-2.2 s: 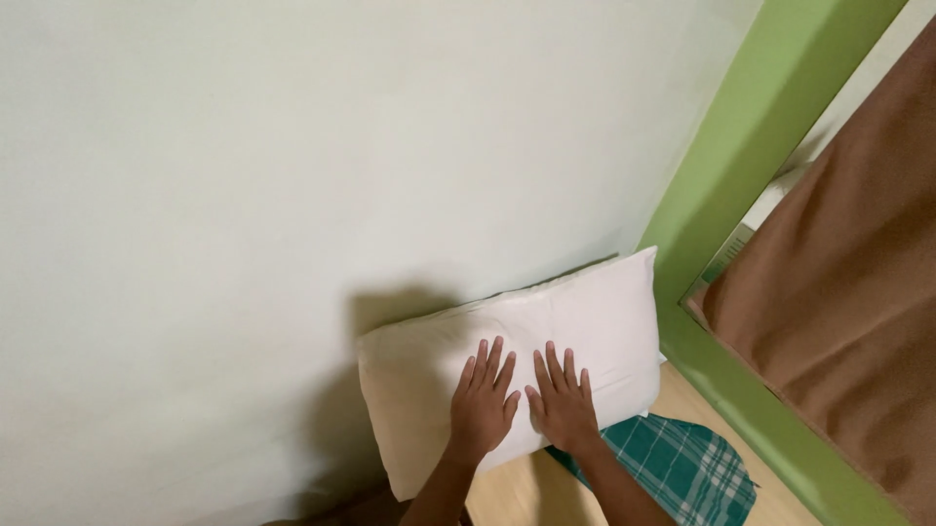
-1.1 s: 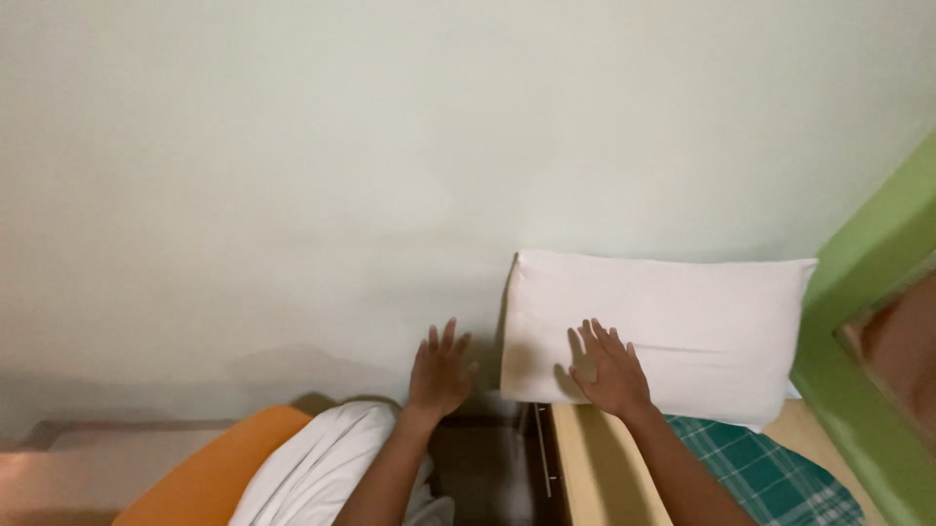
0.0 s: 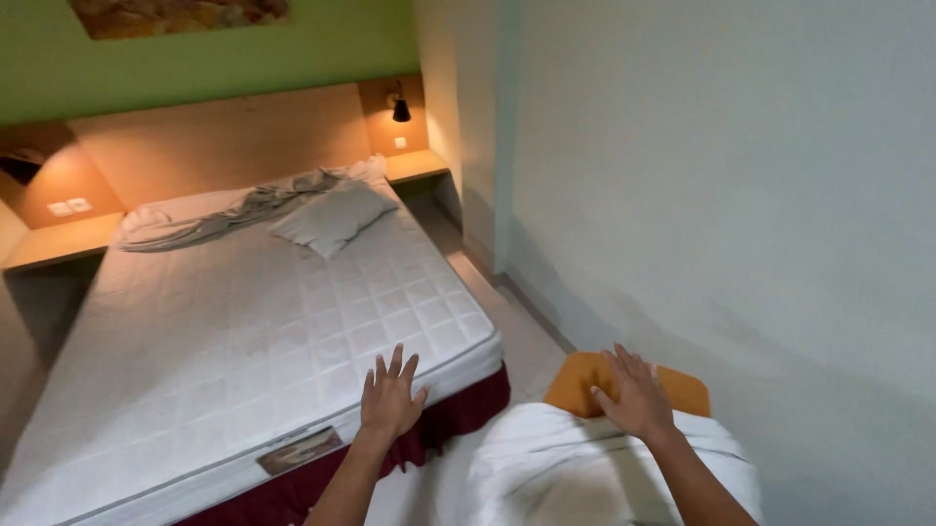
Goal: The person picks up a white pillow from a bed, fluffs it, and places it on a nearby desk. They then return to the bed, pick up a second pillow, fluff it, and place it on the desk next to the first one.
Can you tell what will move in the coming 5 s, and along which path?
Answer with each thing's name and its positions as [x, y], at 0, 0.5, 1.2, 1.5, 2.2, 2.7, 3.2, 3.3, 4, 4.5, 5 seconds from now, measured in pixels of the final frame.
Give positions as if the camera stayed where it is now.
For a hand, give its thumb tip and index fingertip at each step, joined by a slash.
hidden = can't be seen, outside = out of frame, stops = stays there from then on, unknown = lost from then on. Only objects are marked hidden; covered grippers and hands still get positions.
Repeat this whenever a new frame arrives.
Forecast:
left hand: [426, 390]/[413, 354] [305, 383]/[288, 353] [241, 296]/[229, 271] [260, 260]/[247, 236] [293, 211]/[280, 196] [302, 195]/[290, 181] [310, 183]/[299, 170] [313, 182]/[301, 169] [325, 182]/[312, 171] [319, 173]/[304, 165] [301, 167]/[285, 159]
right hand: [594, 389]/[606, 347] [463, 350]/[464, 311] [386, 277]/[390, 246] [394, 253]/[400, 225] [407, 211]/[412, 189] [400, 186]/[405, 168] [401, 179]/[407, 160] [404, 178]/[408, 160] [427, 169]/[429, 151] [412, 156]/[410, 138] [379, 144]/[375, 129]

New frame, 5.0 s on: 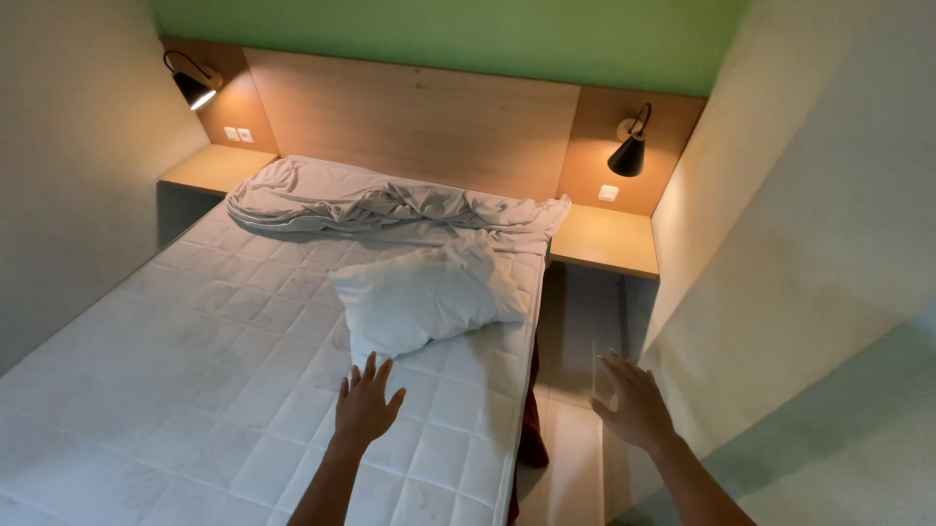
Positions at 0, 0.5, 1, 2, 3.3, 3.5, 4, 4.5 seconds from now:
wrinkled white pillow: [427, 300] [427, 300] [427, 300] [427, 300] [336, 322] [338, 327] [343, 329] [348, 324]
left hand: [403, 390]/[387, 357] [386, 343]/[370, 317] [388, 312]/[369, 293] [356, 316]/[338, 303] [337, 344]/[316, 330] [337, 346]/[317, 333] [334, 333]/[318, 331] [340, 316]/[325, 304]
right hand: [591, 402]/[601, 355] [528, 341]/[531, 304] [507, 294]/[506, 264] [438, 285]/[430, 261] [330, 314]/[330, 290] [333, 324]/[334, 300] [352, 325]/[343, 312] [363, 337]/[351, 324]

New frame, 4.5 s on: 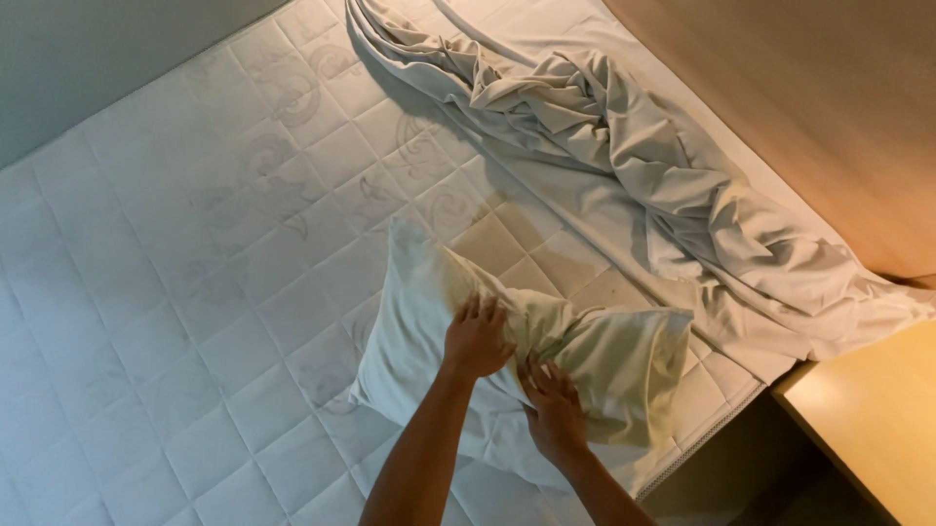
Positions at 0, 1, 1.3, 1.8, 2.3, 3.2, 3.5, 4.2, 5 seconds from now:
wrinkled white pillow: [516, 368] [543, 439] [556, 453] [548, 479] [543, 496] [534, 476] [536, 474] [530, 470] [528, 485]
left hand: [512, 346]/[502, 306] [499, 472]/[495, 439] [548, 454]/[543, 386] [496, 475]/[505, 428] [522, 505]/[525, 455] [529, 489]/[546, 453] [526, 486]/[554, 465] [506, 514]/[527, 430] outside/[524, 432]
right hand: [525, 406]/[520, 370] [568, 478]/[578, 387] [577, 504]/[595, 420] [598, 499]/[602, 454] [564, 508]/[559, 462] outside/[541, 434] [525, 480]/[554, 426] [537, 477]/[536, 440] outside/[528, 437]

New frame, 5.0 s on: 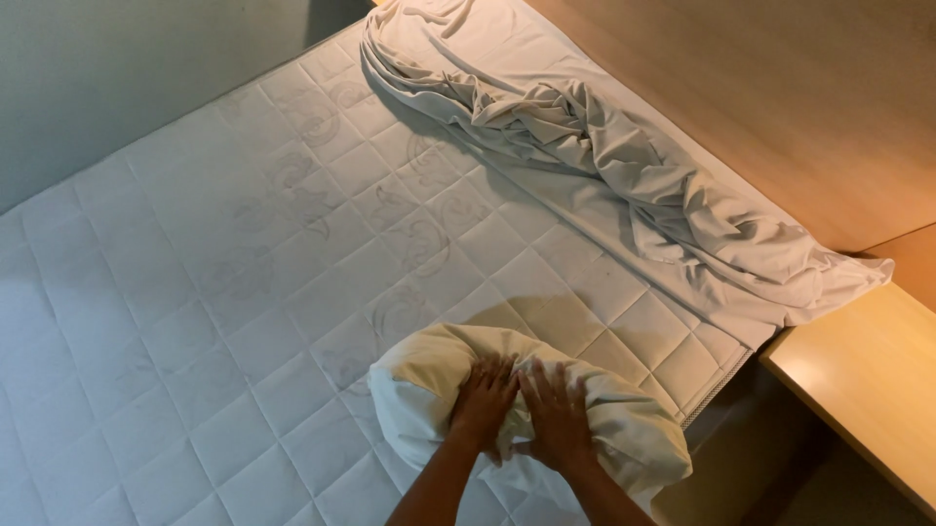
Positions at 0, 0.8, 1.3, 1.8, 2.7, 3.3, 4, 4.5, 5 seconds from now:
wrinkled white pillow: [522, 411] [527, 409] [530, 401] [530, 398] [543, 385] [433, 439] outside outside outside
left hand: [497, 462]/[518, 371] [509, 415]/[522, 367] [506, 407]/[527, 362] [508, 400]/[524, 364] [510, 376]/[529, 336] [381, 424]/[400, 364] outside/[173, 479] outside outside
right hand: [513, 450]/[520, 369] [539, 426]/[530, 372] [542, 414]/[533, 366] [545, 416]/[530, 371] [560, 393]/[542, 339] [468, 421]/[412, 373] [285, 473]/[181, 464] outside outside

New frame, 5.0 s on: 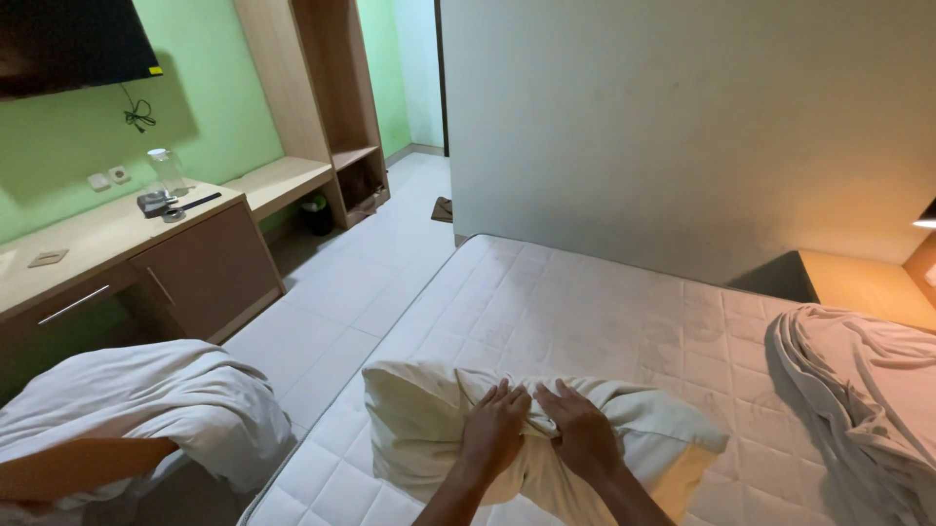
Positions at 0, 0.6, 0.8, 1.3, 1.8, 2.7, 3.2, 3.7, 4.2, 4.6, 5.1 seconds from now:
wrinkled white pillow: [537, 438] [410, 411] [352, 412] [230, 415] [159, 392] [120, 327] [97, 287] [95, 272] [109, 256] [85, 259] [66, 246]
left hand: [517, 429]/[526, 400] [394, 397]/[399, 377] [331, 398]/[335, 377] [201, 409]/[203, 377] [132, 382]/[127, 354] [98, 312]/[100, 304] [81, 270]/[85, 267] [77, 262]/[82, 257] [83, 250]/[87, 242] [61, 253]/[57, 242] [47, 243]/[33, 234]
right hand: [555, 430]/[537, 386] [436, 393]/[407, 359] [375, 389]/[349, 365] [250, 386]/[218, 369] [168, 367]/[144, 348] [145, 301]/[117, 289] [123, 261]/[99, 249] [123, 251]/[98, 241] [135, 241]/[104, 232] [101, 245]/[69, 237] [70, 238]/[38, 228]

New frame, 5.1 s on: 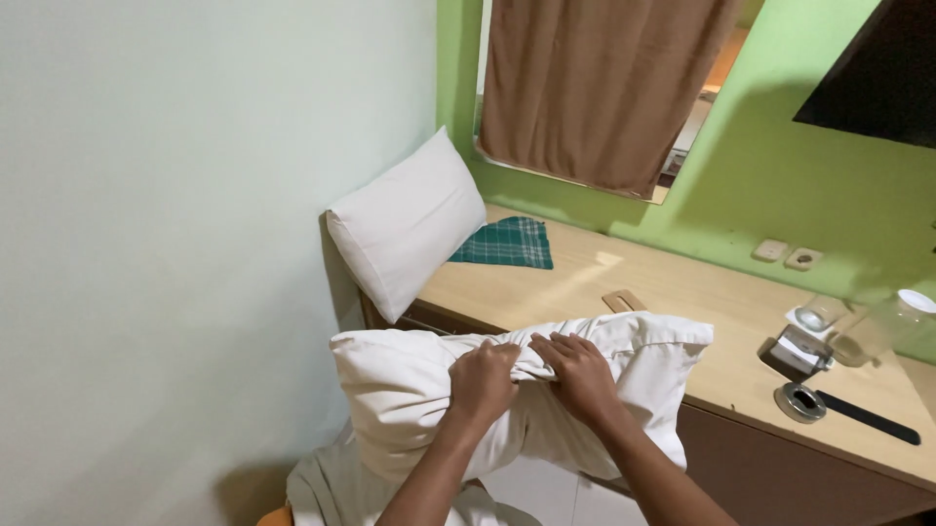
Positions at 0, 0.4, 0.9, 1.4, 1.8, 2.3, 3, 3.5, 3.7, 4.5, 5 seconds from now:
wrinkled white pillow: [519, 394] [503, 360] [515, 300] [493, 250] [469, 261] [463, 255] [461, 260] [462, 267] [459, 267] [470, 265] [470, 265]
left hand: [506, 379]/[511, 355] [493, 352]/[501, 331] [498, 295]/[500, 286] [482, 248]/[479, 237] [475, 285]/[455, 255] [479, 307]/[463, 275] [473, 303]/[448, 277] [470, 308]/[448, 288] [471, 311]/[448, 288] [448, 381]/[432, 355] [378, 412]/[341, 382]
right hand: [545, 375]/[531, 341] [535, 350]/[516, 319] [528, 290]/[512, 267] [509, 236]/[492, 210] [498, 273]/[490, 245] [479, 299]/[476, 260] [464, 296]/[465, 262] [461, 303]/[464, 269] [460, 304]/[462, 269] [486, 346]/[480, 321] [437, 359]/[427, 326]

